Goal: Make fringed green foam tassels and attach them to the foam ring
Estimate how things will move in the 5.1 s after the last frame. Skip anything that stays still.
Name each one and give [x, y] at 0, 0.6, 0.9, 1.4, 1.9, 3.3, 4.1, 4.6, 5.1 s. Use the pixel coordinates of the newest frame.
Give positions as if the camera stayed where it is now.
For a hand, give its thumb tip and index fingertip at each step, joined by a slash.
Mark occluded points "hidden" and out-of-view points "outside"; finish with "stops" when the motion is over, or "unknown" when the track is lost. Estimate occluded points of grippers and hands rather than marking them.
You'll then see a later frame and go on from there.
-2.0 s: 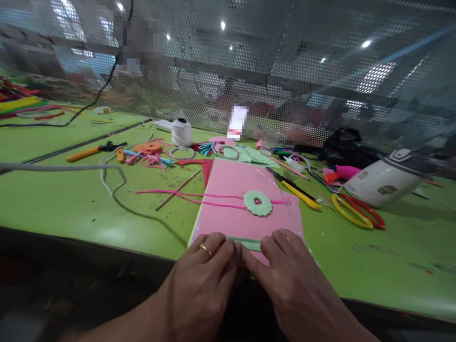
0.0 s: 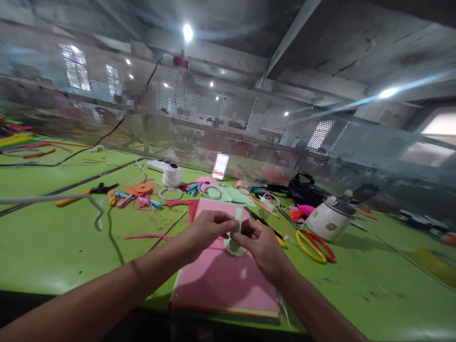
light green foam strip: [239, 221] [234, 207] [235, 209] [233, 208] [234, 213] [236, 218] [236, 209] [227, 202] [218, 197]
scissors with yellow and red handles: [306, 237] [306, 237] [306, 237] [306, 237] [306, 237] [306, 237] [306, 237] [298, 233] [288, 228]
left hand: [242, 222]/[239, 228] [236, 201]/[231, 205] [241, 207]/[239, 213] [242, 209]/[239, 219] [240, 214]/[238, 219] [242, 222]/[235, 224] [238, 207]/[237, 217] [229, 207]/[225, 212] [222, 199]/[221, 203]
right hand: [233, 234]/[235, 234] [238, 209]/[239, 213] [236, 214]/[239, 218] [236, 217]/[232, 221] [236, 213]/[237, 213] [240, 209]/[240, 215] [272, 209]/[272, 216] unknown

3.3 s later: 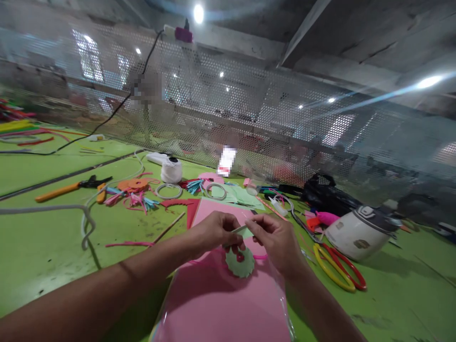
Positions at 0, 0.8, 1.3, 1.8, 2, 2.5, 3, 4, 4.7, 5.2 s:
light green foam strip: [242, 232] [243, 219] [231, 209] [220, 200] [221, 195] [222, 201] [226, 202] [228, 205] [228, 207] [217, 195]
scissors with yellow and red handles: [325, 252] [325, 252] [316, 248] [306, 244] [302, 243] [257, 234] [256, 238] [258, 241] [265, 231] [258, 236]
left hand: [250, 238]/[240, 238] [245, 218]/[243, 229] [233, 216]/[228, 221] [225, 202]/[224, 208] [225, 200]/[225, 207] [230, 201]/[227, 210] [232, 205]/[228, 214] [234, 206]/[229, 215] [232, 209]/[233, 213] [218, 187]/[214, 189]
right hand: [247, 221]/[247, 227] [288, 220]/[286, 227] unknown

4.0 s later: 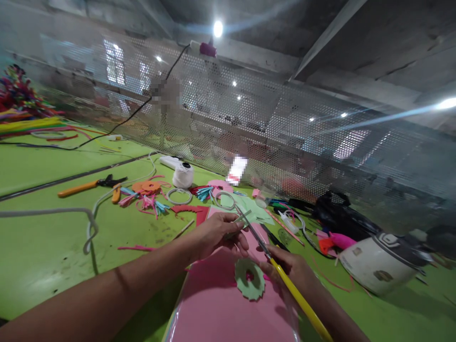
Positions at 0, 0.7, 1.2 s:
light green foam strip: [242, 219] [242, 222] [231, 207]
scissors with yellow and red handles: [272, 261] [278, 250] [272, 257]
left hand: [249, 221]/[243, 230] [246, 224]/[247, 228] [233, 199]/[228, 201]
right hand: [257, 264]/[253, 250] [269, 250]/[266, 241] [262, 258]/[263, 240]

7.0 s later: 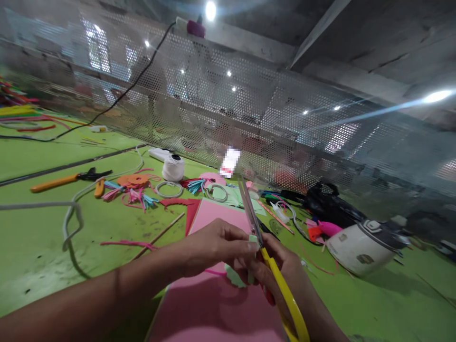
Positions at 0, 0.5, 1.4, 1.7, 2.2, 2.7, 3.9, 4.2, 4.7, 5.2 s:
light green foam strip: [252, 252] [249, 249] [245, 244] [245, 242] [246, 242] [251, 239] [259, 254] [264, 255] stops
scissors with yellow and red handles: [263, 250] [262, 250] [261, 249] [262, 249] [263, 248] [263, 246] [289, 248] [289, 247] [295, 246] [294, 248]
left hand: [259, 248]/[257, 265] [263, 243]/[255, 260] [262, 242]/[247, 250] [261, 243]/[245, 247] [261, 239]/[248, 248] [263, 242]/[259, 255] [267, 259]/[257, 280] [266, 255]/[256, 281] [273, 261]/[272, 282] [270, 261]/[272, 289]
right hand: [243, 259]/[246, 239] [244, 254]/[245, 240] [249, 250]/[243, 238] [253, 249]/[244, 238] [253, 247]/[245, 237] [251, 248]/[246, 239] [267, 251]/[269, 229] [269, 251]/[272, 227] [271, 253]/[270, 229] [270, 255]/[270, 230]

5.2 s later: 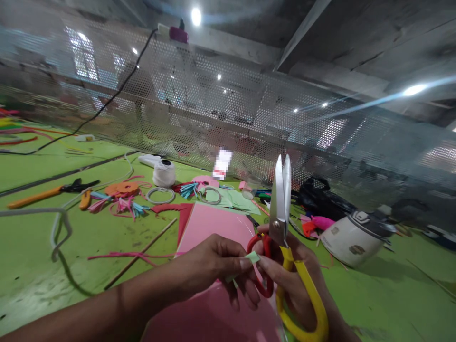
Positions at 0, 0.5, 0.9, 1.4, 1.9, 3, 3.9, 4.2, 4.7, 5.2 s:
light green foam strip: [252, 257] [248, 257] [252, 252] [252, 258] [255, 265] [250, 255] [245, 246] [244, 250] [243, 239] [242, 240]
scissors with yellow and red handles: [281, 245] [279, 247] [285, 239] [276, 245] [279, 244] [270, 245] [277, 244] [274, 248] stops
left hand: [259, 260]/[262, 289] [263, 259]/[252, 275] [257, 254]/[247, 266] [260, 263]/[243, 277] [267, 278]/[249, 270] [262, 260]/[245, 261] [246, 239]/[236, 248] [243, 238]/[234, 243] [251, 245]/[241, 251] [252, 244]/[241, 253]
right hand: [258, 254]/[259, 230] [255, 249]/[259, 230] [261, 242]/[266, 225] [253, 248]/[260, 227] [259, 246]/[261, 233] [246, 251]/[251, 227] [257, 244]/[260, 228] [251, 251]/[254, 233] [251, 246]/[254, 231] [251, 247]/[254, 231]

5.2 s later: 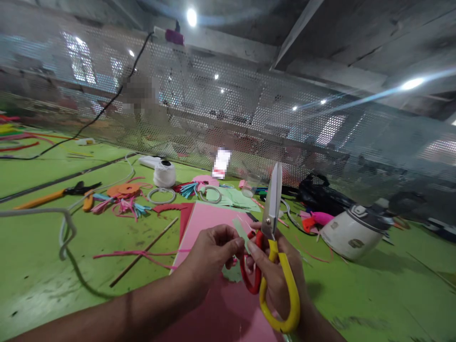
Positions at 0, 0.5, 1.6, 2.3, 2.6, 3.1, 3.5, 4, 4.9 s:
light green foam strip: [242, 235] [211, 194] [214, 203] [215, 203] [216, 202] [221, 201] [231, 214] [232, 220] [242, 246]
scissors with yellow and red handles: [271, 240] [257, 241] [246, 251] [246, 252] [248, 250] [256, 237] [254, 236] [258, 238] [253, 243]
left hand: [251, 238]/[240, 247] [211, 191]/[205, 197] [219, 202]/[213, 207] [220, 201]/[212, 206] [220, 199]/[214, 206] [217, 211]/[224, 211] [219, 224]/[233, 229] [234, 222]/[226, 224] [244, 234]/[244, 244]
right hand: [250, 241]/[253, 226] [243, 250]/[243, 241] [233, 258]/[230, 252] [234, 256]/[230, 252] [236, 253]/[231, 245] [245, 239]/[243, 231] [246, 240]/[248, 230] [260, 240]/[256, 236] [255, 241]/[252, 238]

